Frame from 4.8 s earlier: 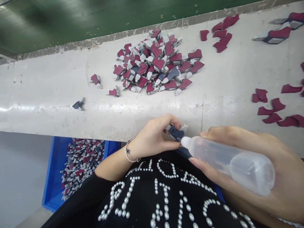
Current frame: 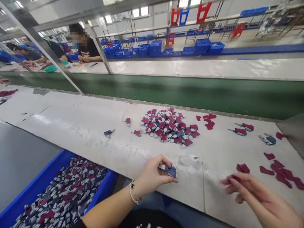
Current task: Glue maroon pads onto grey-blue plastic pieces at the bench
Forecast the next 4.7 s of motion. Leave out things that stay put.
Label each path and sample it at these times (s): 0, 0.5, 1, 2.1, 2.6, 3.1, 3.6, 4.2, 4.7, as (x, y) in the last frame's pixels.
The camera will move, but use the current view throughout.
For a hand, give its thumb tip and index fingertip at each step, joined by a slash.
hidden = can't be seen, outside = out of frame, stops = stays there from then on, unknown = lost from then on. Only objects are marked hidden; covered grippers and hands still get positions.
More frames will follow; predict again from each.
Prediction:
grey-blue plastic piece: (170, 170) (176, 170) (171, 163) (171, 165) (186, 202) (180, 182) (178, 175) (180, 177) (180, 181)
maroon pad: hidden (194, 174) (206, 167) (210, 133) stops
maroon pad: hidden hidden hidden (253, 171) (198, 189) (192, 181) (181, 177) (181, 178) (182, 183)
left hand: (181, 183)/(169, 168) (185, 182)/(176, 169) (178, 172)/(171, 163) (179, 174)/(172, 165) (190, 221)/(186, 202) (187, 196)/(181, 183) (183, 183)/(178, 174) (186, 191)/(179, 175) (186, 196)/(179, 180)

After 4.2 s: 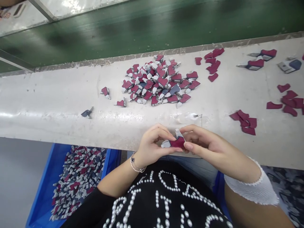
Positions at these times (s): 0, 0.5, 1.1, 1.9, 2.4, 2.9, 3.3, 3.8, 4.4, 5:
translucent glue bottle: (189, 117) (189, 117) (189, 117) (189, 117) (189, 117) (189, 117) (189, 117) (189, 117) (195, 120) (224, 138)
grey-blue plastic piece: (176, 142) (177, 147) (179, 148) (181, 148) (175, 144) (175, 145) (175, 150) (134, 79) hidden hidden
grey-blue plastic piece: (87, 113) (87, 113) (87, 113) (87, 113) (87, 113) (87, 113) (87, 113) (87, 113) (87, 113) (97, 116)
maroon pad: (178, 143) (179, 149) (179, 155) (181, 154) (176, 149) (176, 149) (177, 154) hidden hidden hidden
grey plastic piece with maroon pad: (121, 103) (121, 103) (121, 103) (121, 103) (121, 103) (121, 103) (121, 103) (121, 105) (122, 108) (112, 95)
left hand: (183, 153)/(174, 141) (184, 159)/(176, 147) (184, 162)/(179, 154) (182, 163)/(178, 154) (177, 149)/(175, 143) (181, 153)/(172, 148) (179, 152)/(168, 147) (141, 76)/(140, 77) (128, 110)/(126, 108) (101, 116)/(101, 112)
right hand: (182, 141)/(178, 138) (181, 149)/(178, 146) (179, 146)/(188, 156) (183, 148)/(189, 157) (183, 147)/(176, 147) (186, 147)/(175, 147) (184, 149)/(174, 143) (212, 131)/(213, 130) (186, 122)/(184, 114) (214, 132)/(210, 128)

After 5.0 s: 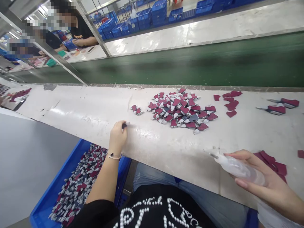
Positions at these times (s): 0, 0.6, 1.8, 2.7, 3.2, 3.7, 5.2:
translucent glue bottle: (240, 169) (261, 182) (216, 164) (213, 167) (217, 171) (219, 174) hidden
grey-blue plastic piece: (124, 125) (188, 153) (189, 158) (188, 158) (189, 158) stops
left hand: (128, 126)/(128, 123) (199, 167)/(191, 149) (199, 173)/(191, 158) (199, 173)/(191, 158) (195, 170)/(191, 158) (196, 170)/(191, 158) (198, 175)/(191, 157)
right hand: (232, 163)/(227, 159) (262, 193)/(240, 176) (198, 164)/(206, 160) (195, 167)/(202, 164) (197, 169)/(204, 168) (199, 172)/(205, 171) unknown

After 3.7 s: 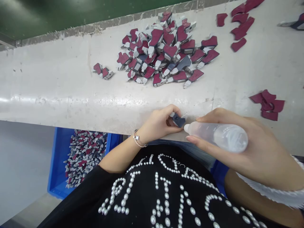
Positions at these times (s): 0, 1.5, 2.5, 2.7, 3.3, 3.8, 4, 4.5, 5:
translucent glue bottle: (218, 136) hidden (208, 106) stops
grey-blue plastic piece: (178, 120) (178, 120) (173, 126) (176, 128) (185, 129) (184, 131) (184, 132) (185, 138) (185, 134)
maroon pad: hidden hidden (274, 97) (272, 96) (192, 137) (186, 134) (186, 134) (189, 141) (187, 137)
left hand: (185, 130)/(179, 118) (187, 134)/(179, 118) (182, 135)/(174, 124) (185, 138)/(175, 127) (190, 137)/(183, 128) (192, 140)/(185, 132) (193, 142)/(186, 133) (195, 153)/(188, 139) (193, 147)/(186, 137)

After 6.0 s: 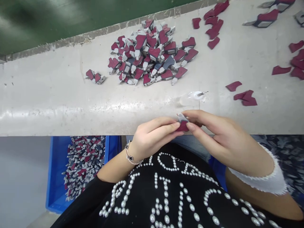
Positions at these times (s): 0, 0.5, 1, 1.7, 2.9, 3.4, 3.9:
translucent glue bottle: (194, 97) (194, 97) (194, 97) (194, 97) (194, 97) (217, 72) hidden
grey-blue plastic piece: (182, 123) (181, 124) (181, 125) (174, 130) (162, 114) hidden hidden
maroon pad: (183, 127) (182, 128) (181, 130) (176, 134) (164, 115) hidden hidden
left hand: (181, 135)/(182, 127) (179, 136)/(182, 128) (179, 138)/(181, 130) (180, 139)/(174, 132) (170, 119)/(161, 119) (157, 96)/(133, 49) (144, 93)/(115, 54)
right hand: (187, 124)/(179, 118) (184, 124)/(181, 124) (183, 125)/(180, 124) (182, 135)/(170, 128) (201, 116)/(202, 107) (202, 80)/(196, 75) (156, 95)/(142, 73)

